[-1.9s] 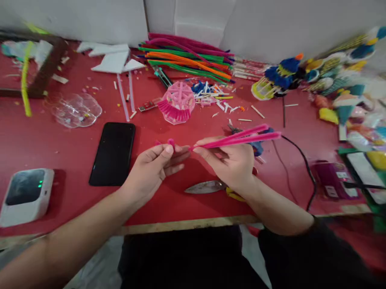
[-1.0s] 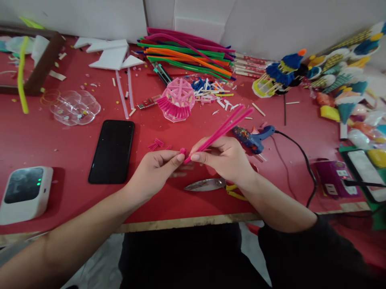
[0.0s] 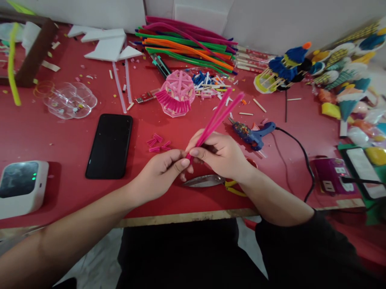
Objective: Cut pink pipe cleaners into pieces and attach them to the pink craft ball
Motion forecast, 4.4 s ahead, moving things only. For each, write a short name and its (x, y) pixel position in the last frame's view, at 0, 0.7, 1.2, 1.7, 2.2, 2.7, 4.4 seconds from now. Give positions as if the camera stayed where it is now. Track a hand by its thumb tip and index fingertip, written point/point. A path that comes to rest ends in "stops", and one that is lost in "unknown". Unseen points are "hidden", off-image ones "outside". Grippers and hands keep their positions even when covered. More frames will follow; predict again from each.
pink pipe cleaner bunch: (212, 126) (214, 126) (218, 131) (184, 113) (192, 110) (200, 125) (169, 136)
scissors with yellow and red handles: (221, 180) (221, 180) (221, 180) (221, 180) (222, 182) (227, 185) (216, 173)
left hand: (191, 160)/(190, 172) (192, 156)/(192, 171) (200, 168)/(195, 173) (178, 146)/(183, 151) (174, 146)/(180, 146) (175, 152)/(176, 151) (170, 141)/(173, 145)
right hand: (187, 153)/(186, 156) (189, 154)/(190, 158) (187, 160)/(184, 166) (215, 168)/(220, 170) (240, 178)/(236, 176) (221, 194)/(236, 209) (231, 171)/(226, 172)

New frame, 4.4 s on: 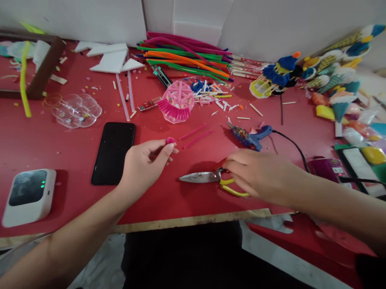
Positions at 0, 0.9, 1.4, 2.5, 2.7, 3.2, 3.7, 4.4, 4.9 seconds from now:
pink pipe cleaner bunch: (171, 142) (198, 135) (194, 141) (206, 143) (207, 144) (208, 145) (205, 143) (205, 157) (197, 150)
left hand: (173, 147)/(176, 150) (183, 154)/(186, 161) (195, 166)/(189, 172) (187, 165)/(188, 173) (191, 172)/(189, 180) (189, 173)/(187, 177) (196, 173)/(176, 161) (194, 186)/(177, 171) (196, 169)/(176, 167)
right hand: (232, 174)/(228, 175) (197, 154)/(183, 154) (194, 160)/(184, 159) (185, 158)/(184, 160) (192, 161)/(189, 161) (192, 165)/(190, 164) (189, 162)/(189, 161) (189, 181)/(189, 176) (185, 172)/(186, 166)

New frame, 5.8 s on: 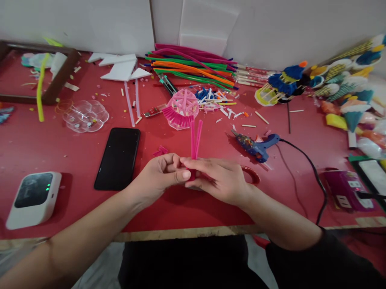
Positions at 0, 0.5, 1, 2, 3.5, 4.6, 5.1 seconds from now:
pink pipe cleaner bunch: (195, 148) (200, 159) (191, 142) (195, 141) (186, 165) (186, 166) (174, 151)
scissors with yellow and red handles: (250, 174) (250, 174) (250, 174) (239, 179) (233, 192) (228, 192) (215, 203)
left hand: (196, 175)/(176, 173) (201, 197)/(194, 189) (193, 167)/(194, 171) (187, 167)/(187, 164) (189, 177)/(185, 189) (192, 172)/(192, 171) (182, 154)/(182, 158)
right hand: (188, 183)/(181, 167) (189, 198)/(185, 190) (194, 176)/(196, 155) (236, 197)/(246, 190) (224, 206)/(242, 208) (245, 175)/(232, 178) (187, 182)/(190, 183)

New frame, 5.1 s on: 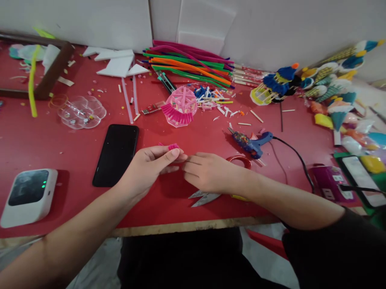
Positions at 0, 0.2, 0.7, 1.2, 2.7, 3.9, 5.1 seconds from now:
pink pipe cleaner bunch: (174, 148) (172, 145) (185, 160) (192, 159) (202, 156) (192, 149) (196, 153)
left hand: (182, 150)/(181, 154) (180, 147)/(179, 154) (191, 158)/(189, 164) (204, 173)/(193, 181) (198, 165)/(198, 171) (199, 162)/(195, 170) (202, 173)/(202, 176)
right hand: (185, 178)/(188, 179) (185, 175)/(185, 178) (199, 163)/(192, 166) (200, 166)/(192, 172) (195, 164)/(198, 164) (192, 166)/(197, 139) (191, 174)/(183, 166)

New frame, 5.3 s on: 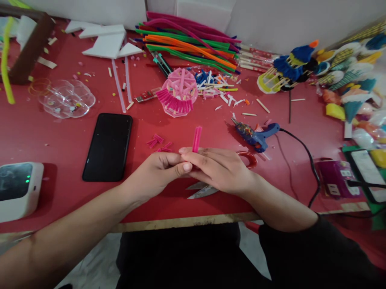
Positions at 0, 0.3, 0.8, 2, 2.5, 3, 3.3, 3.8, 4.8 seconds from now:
pink pipe cleaner bunch: (197, 143) (199, 152) (196, 157) (180, 129) (185, 141) (192, 148) (191, 150) (191, 155) (188, 157)
scissors with yellow and red handles: (211, 189) (211, 189) (211, 189) (223, 185) (232, 173) (229, 183) (229, 183) (229, 185) (225, 184)
left hand: (200, 167)/(202, 174) (202, 173)/(197, 181) (202, 182)/(198, 185) (180, 150)/(185, 146) (186, 159)/(189, 165) (190, 169)/(186, 181) (190, 169)/(189, 180) stops
right hand: (187, 170)/(179, 159) (187, 182)/(177, 169) (185, 192)/(167, 179) (247, 179)/(237, 176) (228, 186)/(244, 189) (224, 199)/(238, 196) (223, 199)/(236, 197) (222, 203)/(245, 206) (218, 194)/(236, 202)

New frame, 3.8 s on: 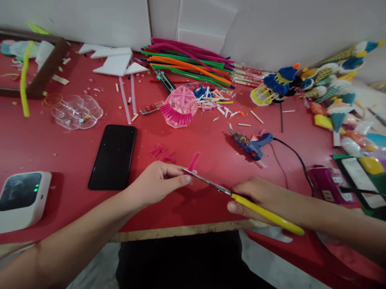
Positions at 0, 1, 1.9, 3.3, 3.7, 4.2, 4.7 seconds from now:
pink pipe cleaner bunch: (193, 164) (190, 166) (190, 170) (159, 141) (160, 138) (179, 161) (180, 165)
scissors with yellow and red handles: (229, 193) (225, 191) (228, 196) (237, 168) (246, 169) stops
left hand: (192, 180)/(193, 189) (192, 180)/(193, 187) (194, 186)/(195, 191) (169, 144)/(169, 152) (167, 139)/(173, 144) (179, 165)/(181, 163) (182, 168)/(183, 172)
right hand: (223, 210)/(246, 213) (219, 202)/(237, 209) (218, 209)/(239, 217) (245, 178)/(246, 174) (202, 171)/(191, 167) (200, 172)/(195, 176) (188, 172)/(186, 178)

